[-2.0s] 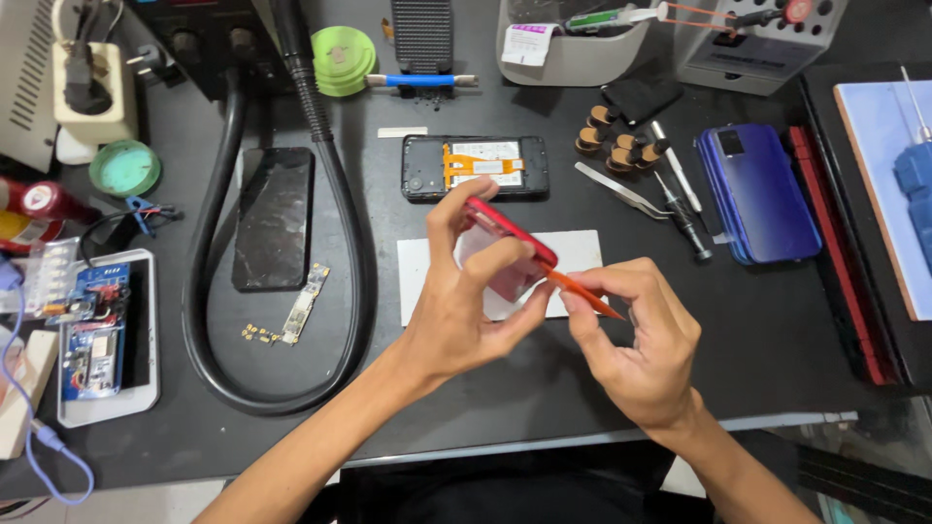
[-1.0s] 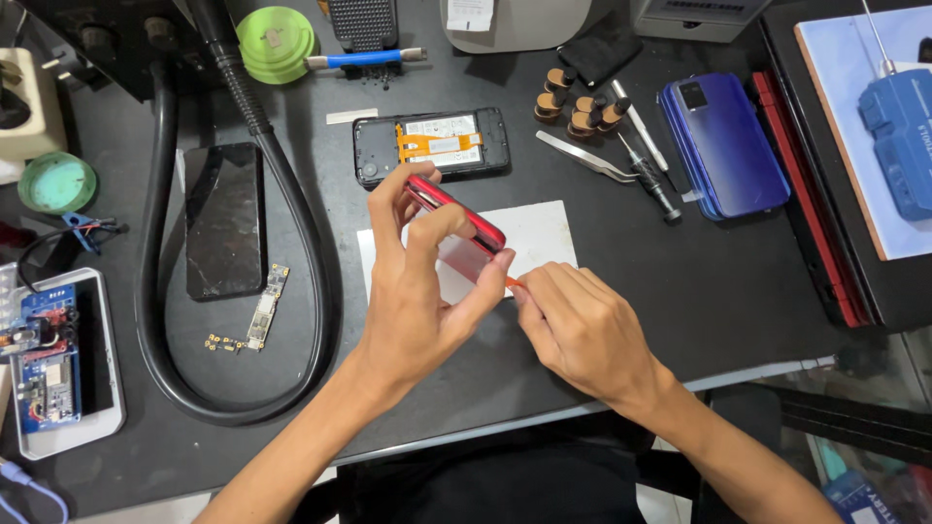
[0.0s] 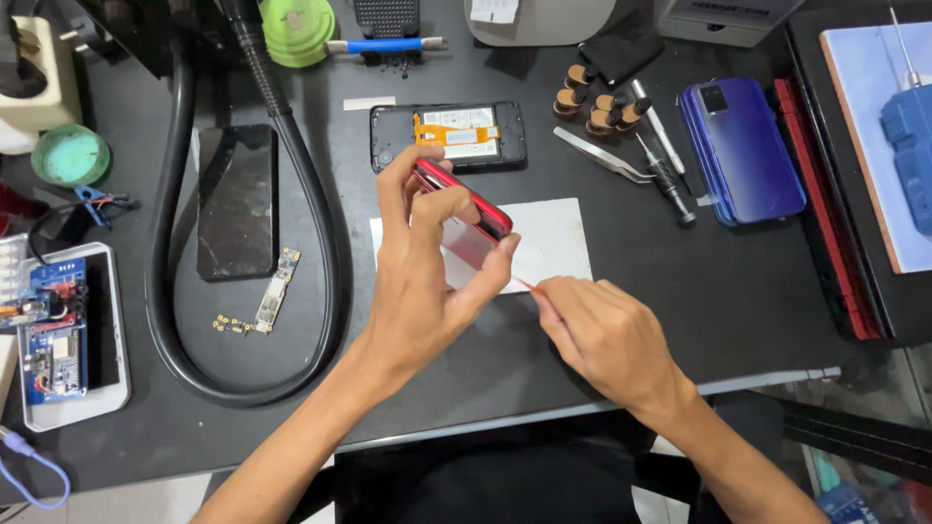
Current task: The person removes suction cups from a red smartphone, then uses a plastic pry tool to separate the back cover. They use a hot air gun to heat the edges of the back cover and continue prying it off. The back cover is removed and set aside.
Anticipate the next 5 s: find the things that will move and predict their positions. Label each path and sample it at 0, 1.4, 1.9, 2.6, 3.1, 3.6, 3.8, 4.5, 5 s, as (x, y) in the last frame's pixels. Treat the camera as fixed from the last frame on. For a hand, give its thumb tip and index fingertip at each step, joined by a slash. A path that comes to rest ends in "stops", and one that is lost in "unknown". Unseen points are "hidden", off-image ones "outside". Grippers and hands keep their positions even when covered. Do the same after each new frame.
red smartphone body: (465, 215) (426, 208) (414, 203) (420, 208) (442, 205) (495, 221) (493, 244) (474, 252) (483, 246)
phone back cover, red outside and grey inside: (460, 229) (422, 214) (410, 209) (416, 216) (440, 214) (494, 226) (493, 247) (474, 255) (482, 251)
orange plastic pry tool: (534, 290) (519, 291) (484, 262) (503, 282) (553, 269) (614, 253) (613, 262) (583, 268) (589, 298)
left hand: (509, 242)/(471, 196) (429, 201)/(369, 170) (411, 190)/(353, 162) (356, 159)/(325, 153) (374, 159)/(383, 152) (466, 227)/(400, 134) (529, 294)/(524, 190) (527, 293)/(537, 225) (534, 281)/(503, 202)
right hand: (539, 304)/(546, 299) (526, 307)/(538, 302) (492, 273)/(506, 281) (496, 283)/(508, 263) (503, 271)/(515, 251) (566, 254)/(581, 249) (568, 264)/(586, 261) (586, 287)/(606, 287) (577, 311)/(581, 298)

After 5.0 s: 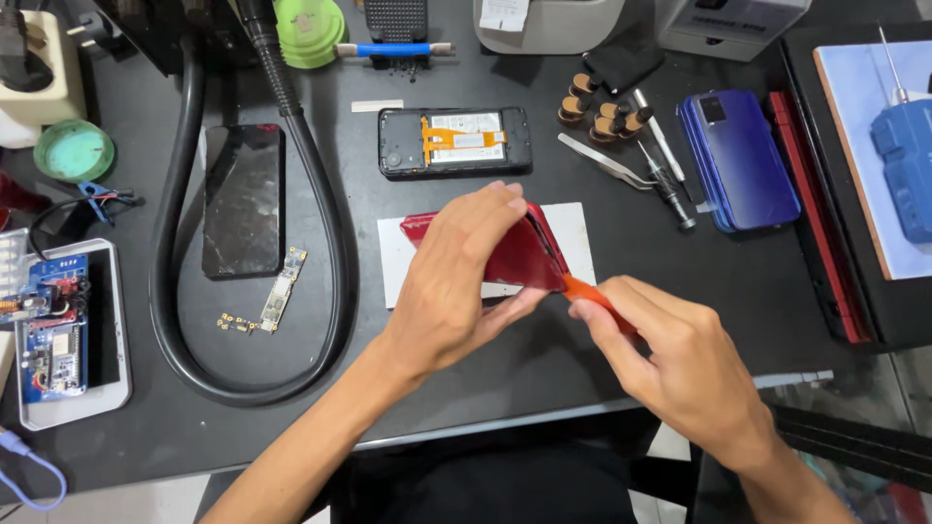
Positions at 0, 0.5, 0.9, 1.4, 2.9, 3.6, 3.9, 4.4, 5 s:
red smartphone body: (492, 247) (461, 221) (445, 223) (444, 223) (447, 228) (459, 216) (541, 228) (560, 279) (538, 253)
phone back cover, red outside and grey inside: (491, 252) (454, 234) (433, 241) (432, 247) (407, 250) (409, 226) (412, 223) (494, 278) (605, 282)
orange plastic pry tool: (594, 300) (525, 254) (496, 278) (492, 289) (574, 244) (604, 243) stops
left hand: (540, 283)/(515, 204) (501, 252)/(453, 185) (459, 250)/(427, 203) (497, 253)/(448, 226) (457, 252)/(437, 225) (438, 226)/(398, 170) (362, 168)/(383, 128) (439, 153)/(538, 185) (633, 230)/(649, 207)
right hand: (582, 312)/(586, 299) (521, 264)/(531, 264) (495, 290)/(501, 286) (494, 305)/(501, 296) (566, 257)/(566, 231) (478, 226)/(482, 195) (556, 194)/(540, 169) (524, 248)/(531, 200) (551, 299)/(556, 245)

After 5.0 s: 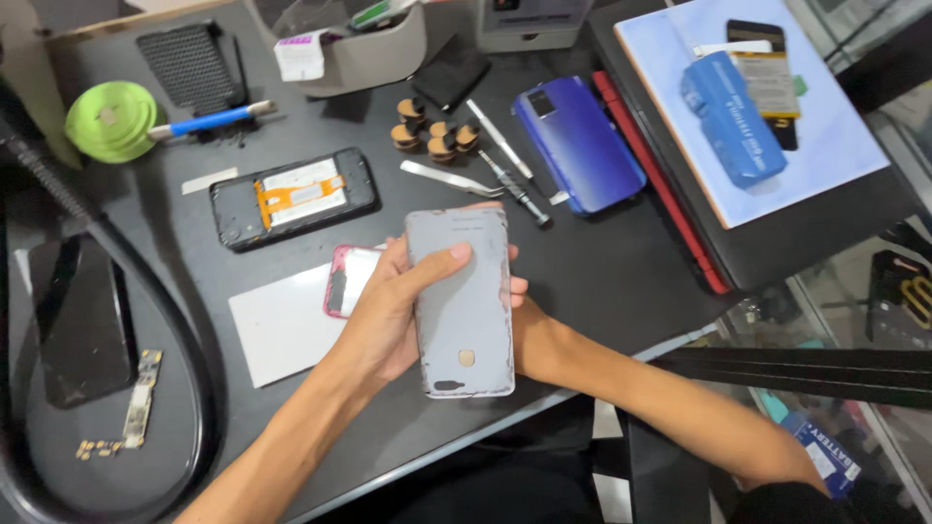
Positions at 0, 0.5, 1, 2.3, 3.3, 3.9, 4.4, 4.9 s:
phone back cover, red outside and grey inside: (460, 301) (450, 287) (397, 300) (295, 231) (201, 247) stops
blue electric glue remover tool: (731, 118) (723, 103) (653, 130) (426, 209) (451, 234) (460, 231) (460, 232) (458, 240)
left hand: (462, 248)/(493, 213) (438, 229)/(462, 191) (395, 290)/(402, 228) (317, 234)/(308, 173) (222, 247)/(238, 192) stops
right hand: (440, 322)/(428, 268) (688, 117)/(742, 66) (647, 131)/(672, 104) (394, 216)/(401, 189) (445, 264)/(429, 207) (454, 263)/(440, 205) (456, 264)/(440, 206) (453, 267)/(438, 212)

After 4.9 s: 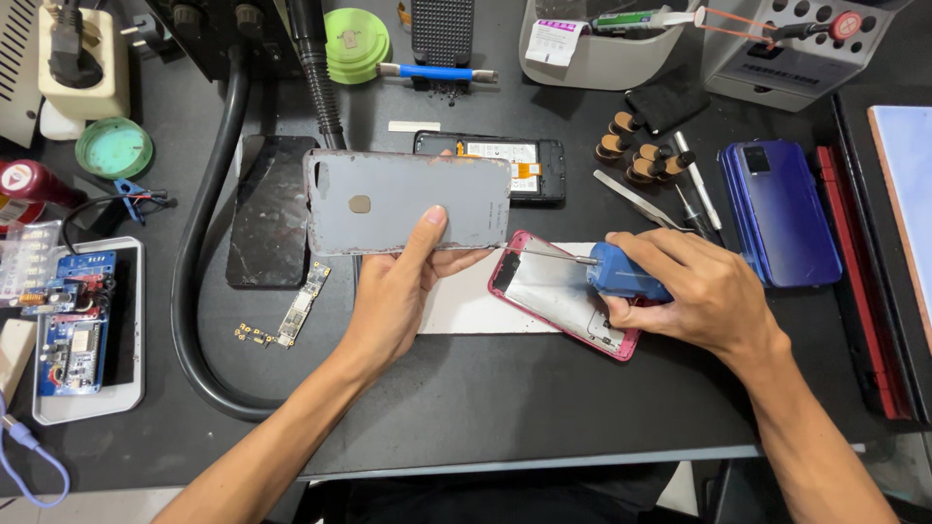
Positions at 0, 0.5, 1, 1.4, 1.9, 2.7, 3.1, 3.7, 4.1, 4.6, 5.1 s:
phone back cover, red outside and grey inside: (409, 202) (411, 205) (407, 202) (406, 202) (430, 216) (419, 210) (413, 208) (411, 209) (410, 210) (402, 203) (401, 201)
blue electric glue remover tool: (633, 274) (635, 271) (637, 270) (635, 272) (618, 281) (656, 260) (642, 268) (638, 274) (638, 275) (643, 269) (635, 276)
left hand: (435, 210)/(443, 163) (439, 213)/(450, 169) (436, 211)/(444, 163) (435, 212)/(442, 162) (453, 226)/(470, 194) (438, 217)/(443, 193) (434, 215)/(437, 195) (428, 219)/(421, 194) (431, 218)/(434, 200) stops
right hand: (608, 296)/(618, 240) (607, 296)/(619, 237) (610, 294)/(623, 238) (608, 299)/(622, 239) (590, 309)/(599, 250) (624, 281)/(641, 224) (614, 292)/(626, 233) (609, 305)/(623, 240) (611, 307)/(623, 244) (616, 295)/(630, 235) (608, 303)/(621, 243)

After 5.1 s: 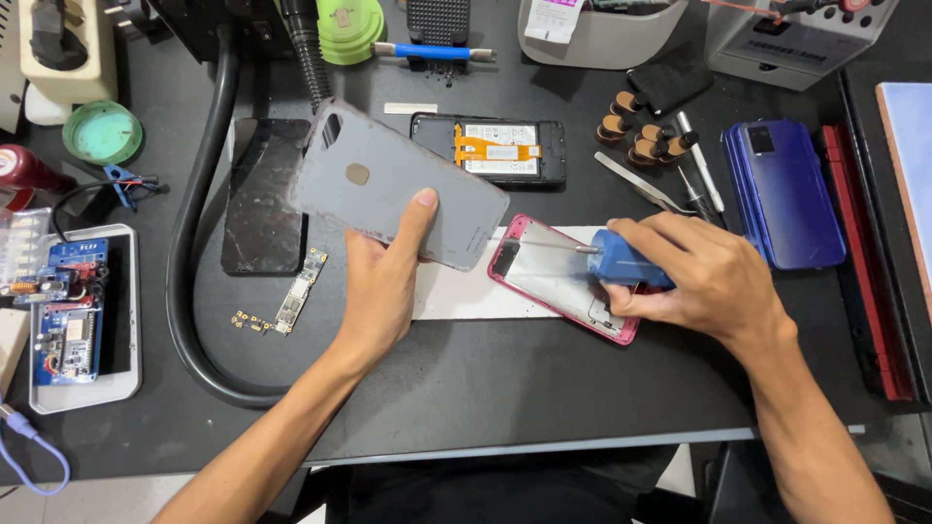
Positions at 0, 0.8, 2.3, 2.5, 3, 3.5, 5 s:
phone back cover, red outside and grey inside: (399, 185) (483, 253) (504, 272) (505, 273) (506, 270) (504, 269) (486, 249)
blue electric glue remover tool: (635, 259) (673, 270) (690, 297) (688, 297) (684, 298) (674, 307) (722, 258)
left hand: (428, 198)/(430, 183) (481, 274)/(502, 200) (495, 302)/(517, 228) (493, 303)/(518, 228) (494, 300)/(518, 238) (493, 296)/(511, 227) (494, 274)/(496, 198)
right hand: (608, 287)/(622, 226) (639, 296)/(657, 233) (658, 311)/(679, 255) (656, 313)/(677, 257) (648, 324)/(670, 263) (635, 340)/(655, 272) (682, 271)/(730, 217)

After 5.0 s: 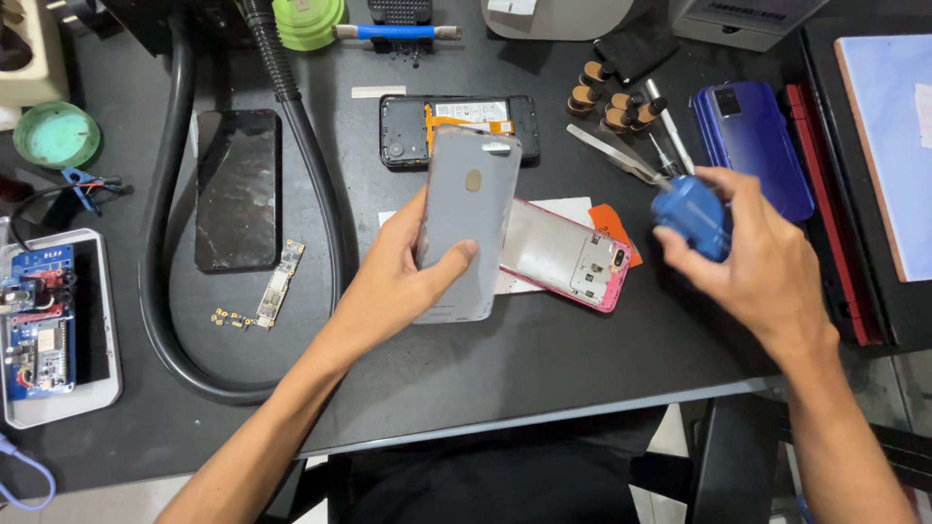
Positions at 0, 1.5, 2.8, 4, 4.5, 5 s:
phone back cover, red outside and grey inside: (465, 226) (472, 217) (481, 240) stops
left hand: (473, 250)/(470, 175) (500, 231)/(495, 204) (502, 245)/(499, 210) (504, 249)/(507, 209) stops
right hand: (658, 235)/(700, 179) (514, 203)/(511, 195) (511, 207)/(506, 214) (525, 227)/(513, 215) (519, 223)/(513, 215) (521, 221)/(512, 212)

